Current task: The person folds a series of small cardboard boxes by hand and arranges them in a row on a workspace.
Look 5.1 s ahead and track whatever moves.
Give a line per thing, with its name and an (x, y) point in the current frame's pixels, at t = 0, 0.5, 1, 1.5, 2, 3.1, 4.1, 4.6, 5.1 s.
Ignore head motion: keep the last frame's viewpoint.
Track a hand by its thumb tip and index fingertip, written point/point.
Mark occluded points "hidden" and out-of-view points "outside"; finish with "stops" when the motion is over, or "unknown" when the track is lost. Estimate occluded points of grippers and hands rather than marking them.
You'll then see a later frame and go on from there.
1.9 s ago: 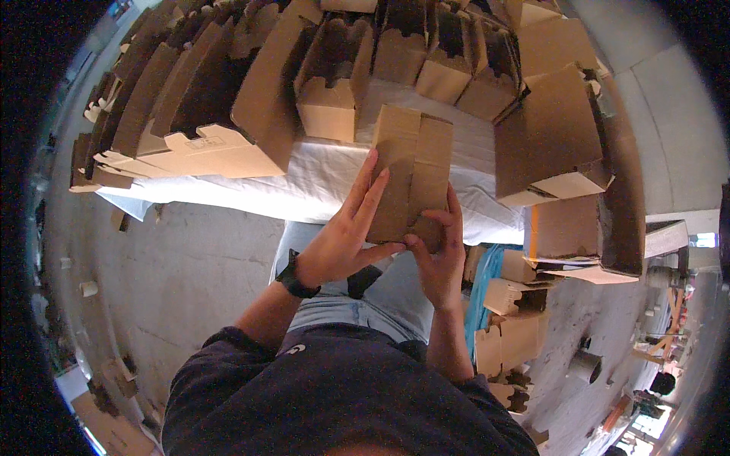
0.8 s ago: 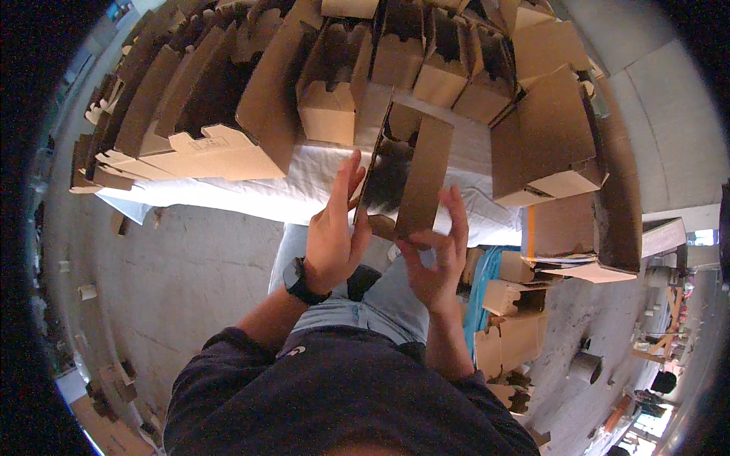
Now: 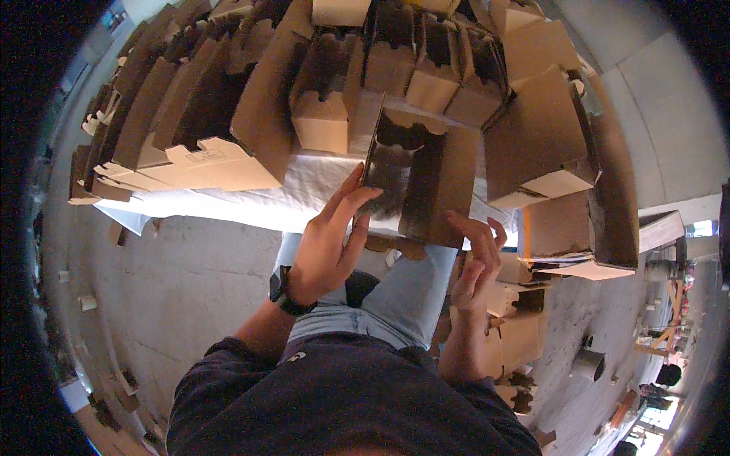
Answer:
left hand: (361, 216)/(375, 189) (375, 230)/(385, 198) (372, 223)/(381, 189) (372, 220)/(382, 191) (382, 227)/(382, 188) (384, 226)/(383, 191) (384, 210)/(363, 150) (389, 210)/(367, 155) (388, 218)/(370, 151)
right hand: (463, 254)/(453, 222) (447, 184)/(441, 154) (432, 144)/(435, 103) (427, 267)/(431, 223) (418, 234)/(435, 204) (426, 162)/(439, 133) (425, 160)/(429, 143) (453, 184)/(454, 159) (431, 214)/(445, 177)

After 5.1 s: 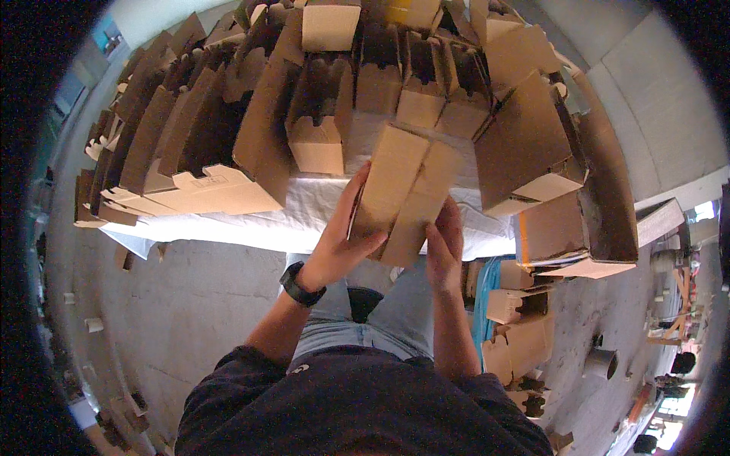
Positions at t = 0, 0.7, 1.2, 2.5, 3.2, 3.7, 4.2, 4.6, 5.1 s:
small brown cardboard box: (405, 194) (370, 184) (363, 152) (380, 304) (398, 297) (393, 296) (499, 378) outside outside
left hand: (385, 233)/(364, 171) (347, 243)/(329, 199) (336, 250)/(283, 189) (311, 248)/(339, 244) (346, 240)/(374, 241) (349, 236)/(377, 238) (420, 274)/(433, 279) (414, 269)/(426, 273) (402, 257)/(414, 262)
right hand: (427, 227)/(438, 190) (413, 240)/(427, 209) (374, 247)/(401, 198) (422, 338)/(426, 295) (428, 333)/(438, 298) (432, 328)/(442, 302) (476, 405)/(483, 402) outside outside

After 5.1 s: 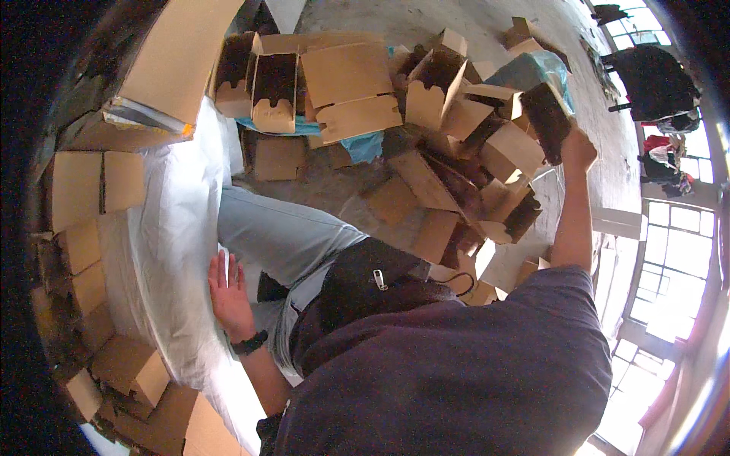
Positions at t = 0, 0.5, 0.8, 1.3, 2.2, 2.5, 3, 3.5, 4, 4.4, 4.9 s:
small brown cardboard box: (543, 120) (522, 135) (517, 142) (517, 142) hidden hidden hidden hidden hidden hidden hidden
small brown cardboard box: (89, 186) (89, 186) (89, 186) (89, 186) (89, 186) (89, 186) (78, 170) (67, 217) (139, 271) (147, 290) (139, 297)
left hand: (207, 280)/(214, 256) (208, 282)/(215, 257) (218, 277)/(224, 253) (174, 320)/(161, 305) (175, 311)/(155, 308) (177, 310)/(158, 306) (177, 310)/(157, 306) (175, 308)/(153, 306) (156, 332)/(136, 359) (159, 336)/(139, 360) (160, 335)/(141, 361)
right hand: (572, 134)/(568, 122) (537, 154)/(536, 132) (531, 145)/(539, 127) (354, 90)/(346, 80) (150, 268)/(128, 267) unknown

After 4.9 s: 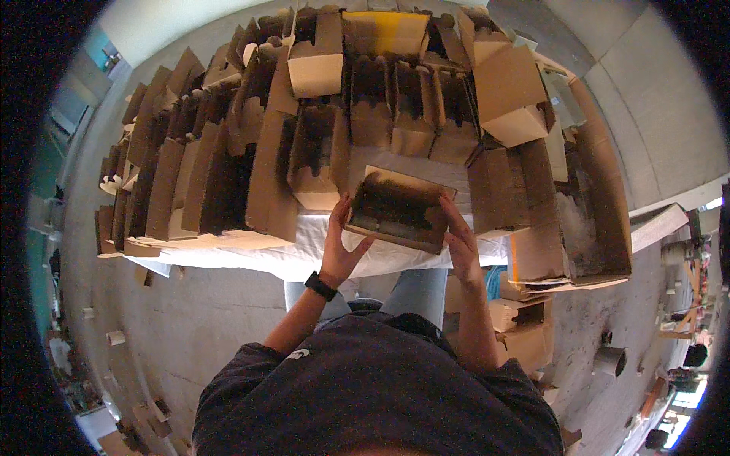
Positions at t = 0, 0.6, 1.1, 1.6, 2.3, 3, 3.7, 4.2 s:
small brown cardboard box: (398, 210) (400, 211) (399, 220) (396, 220) (393, 222) (389, 221) (513, 178) (526, 171)
left hand: (374, 237)/(345, 198) (371, 240)/(361, 208) (370, 240)/(356, 204) (365, 237)/(352, 208) (361, 225)/(344, 199) (342, 225)/(339, 205) (337, 241)/(337, 228) (337, 242)/(338, 230)
right hand: (446, 238)/(444, 201) (465, 226)/(456, 204) (437, 234)/(454, 209) (442, 237)/(442, 221) (443, 238)/(444, 220) (408, 248)/(395, 218) (512, 212)/(539, 179) (523, 195)/(549, 168)

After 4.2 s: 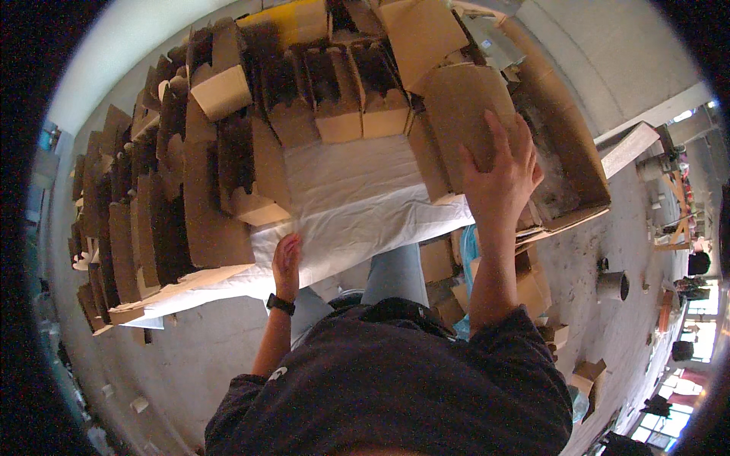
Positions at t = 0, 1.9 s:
small brown cardboard box: (470, 123) (445, 132)

